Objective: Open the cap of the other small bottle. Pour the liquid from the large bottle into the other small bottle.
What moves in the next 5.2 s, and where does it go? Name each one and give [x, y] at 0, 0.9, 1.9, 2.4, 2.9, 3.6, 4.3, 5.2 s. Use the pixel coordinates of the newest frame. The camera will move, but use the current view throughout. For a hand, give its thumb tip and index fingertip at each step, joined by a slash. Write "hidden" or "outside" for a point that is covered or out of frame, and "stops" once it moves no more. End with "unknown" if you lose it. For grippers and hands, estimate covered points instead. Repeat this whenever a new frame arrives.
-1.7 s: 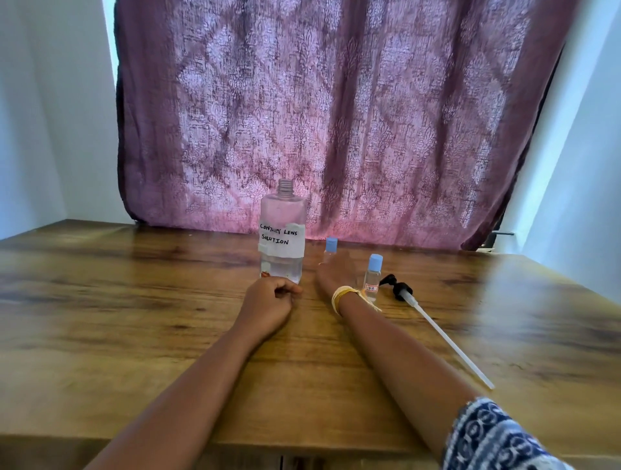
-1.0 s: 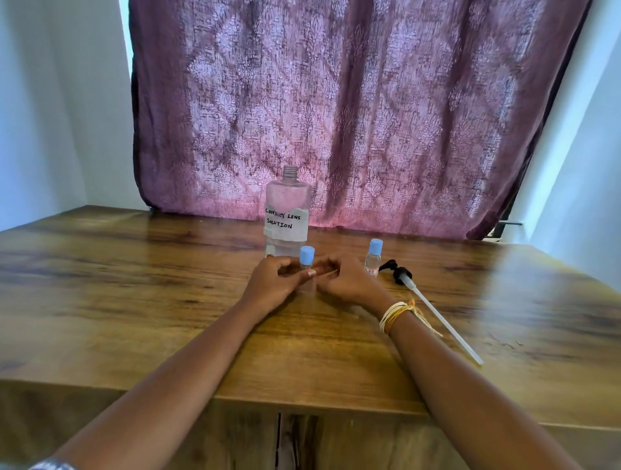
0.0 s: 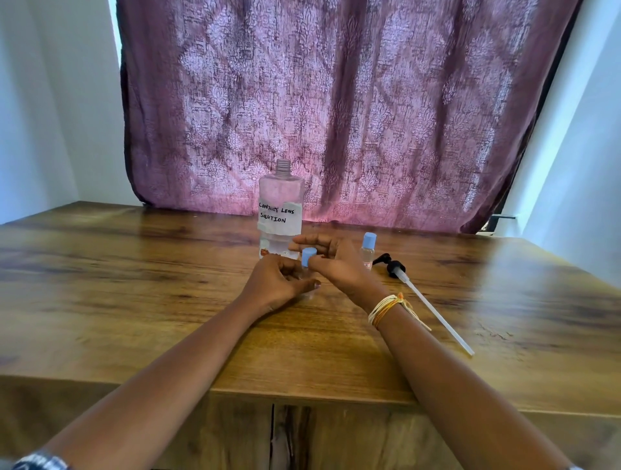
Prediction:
small clear bottle: [307, 279] [308, 279] [306, 272] [278, 265] [281, 258] [281, 258] [288, 264] [288, 270]
light blue bottle cap: [309, 256] [308, 255] [333, 255] [333, 274] stops
large labelled clear bottle: [280, 213] [280, 213] [280, 213] [280, 213] [281, 214] [317, 220] [321, 235] [326, 233]
left hand: [318, 283]/[311, 277] [320, 285]/[312, 276] [321, 287]/[304, 274] [295, 273]/[282, 265] [296, 260]/[284, 259] [300, 258]/[293, 257] [293, 250]/[294, 258] [296, 251]/[297, 254]
right hand: [305, 262]/[297, 242] [304, 267]/[302, 237] [329, 259]/[330, 254] [324, 271]/[333, 252] [272, 205]/[301, 189] [299, 231]/[316, 195] [308, 250]/[307, 214] [309, 245]/[306, 216]

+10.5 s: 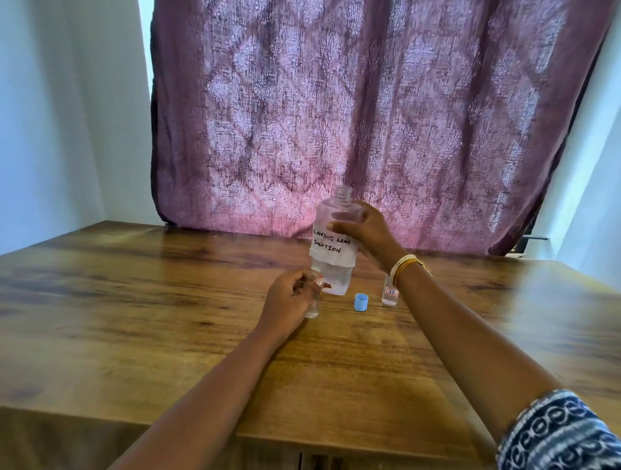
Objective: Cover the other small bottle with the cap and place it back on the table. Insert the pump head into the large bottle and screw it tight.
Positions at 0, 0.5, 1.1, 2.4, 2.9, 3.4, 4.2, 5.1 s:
small clear bottle: [312, 298] [321, 302] [327, 305] stops
light blue bottle cap: [361, 302] [361, 302] [360, 303] [331, 276] stops
black pump head with tube: [425, 296] [425, 296] [425, 296] [425, 296] [425, 296] [425, 296] [425, 296] [430, 275]
left hand: [318, 280]/[322, 279] [328, 284]/[332, 285] [339, 300]/[338, 284] [336, 298]/[336, 294] [338, 297]/[339, 290] [335, 298]/[337, 290] [339, 306]/[337, 288] [329, 218]/[335, 213]
right hand: [327, 230]/[334, 214] [330, 234]/[346, 218] [355, 309]/[348, 294] [321, 281]/[343, 279] [327, 285]/[332, 258] [329, 290]/[335, 248] [326, 288]/[330, 266] [424, 281]/[433, 281]

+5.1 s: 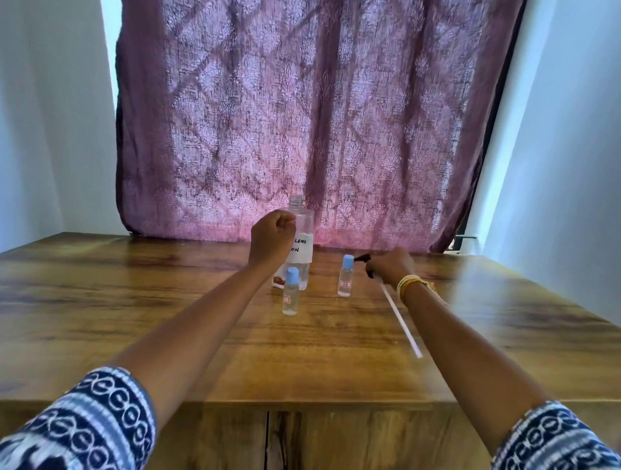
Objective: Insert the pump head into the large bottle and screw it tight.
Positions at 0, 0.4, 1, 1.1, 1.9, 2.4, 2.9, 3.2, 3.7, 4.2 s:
black pump head with tube: [375, 268] [366, 166] [340, 94] [339, 91] [316, 107] [293, 188] [294, 194] [298, 193] stops
left hand: [288, 222]/[294, 219] [297, 199]/[285, 186] [298, 205]/[294, 200] [298, 205]/[294, 201] [296, 205]/[294, 203] [300, 205]/[293, 204] [301, 210]/[296, 207] [302, 216]/[298, 210] stops
right hand: [370, 274]/[377, 273] [362, 162]/[365, 169] [334, 91]/[336, 95] [331, 87]/[334, 89] [305, 110]/[312, 110] [287, 195]/[291, 189] [290, 198]/[289, 192] [282, 201]/[296, 192] [284, 200]/[295, 190] [281, 199]/[291, 193]

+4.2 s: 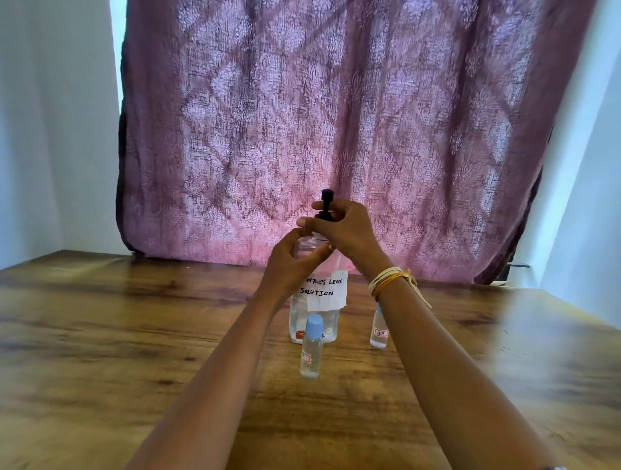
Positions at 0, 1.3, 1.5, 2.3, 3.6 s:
left hand: [331, 243]/[322, 235] [336, 248]/[319, 234] [333, 248]/[318, 235] [329, 260]/[288, 232] [294, 343]/[262, 328]
right hand: [302, 222]/[314, 214] [324, 226]/[317, 215] [321, 228]/[319, 214] [335, 240]/[350, 229] [351, 343]/[376, 329]

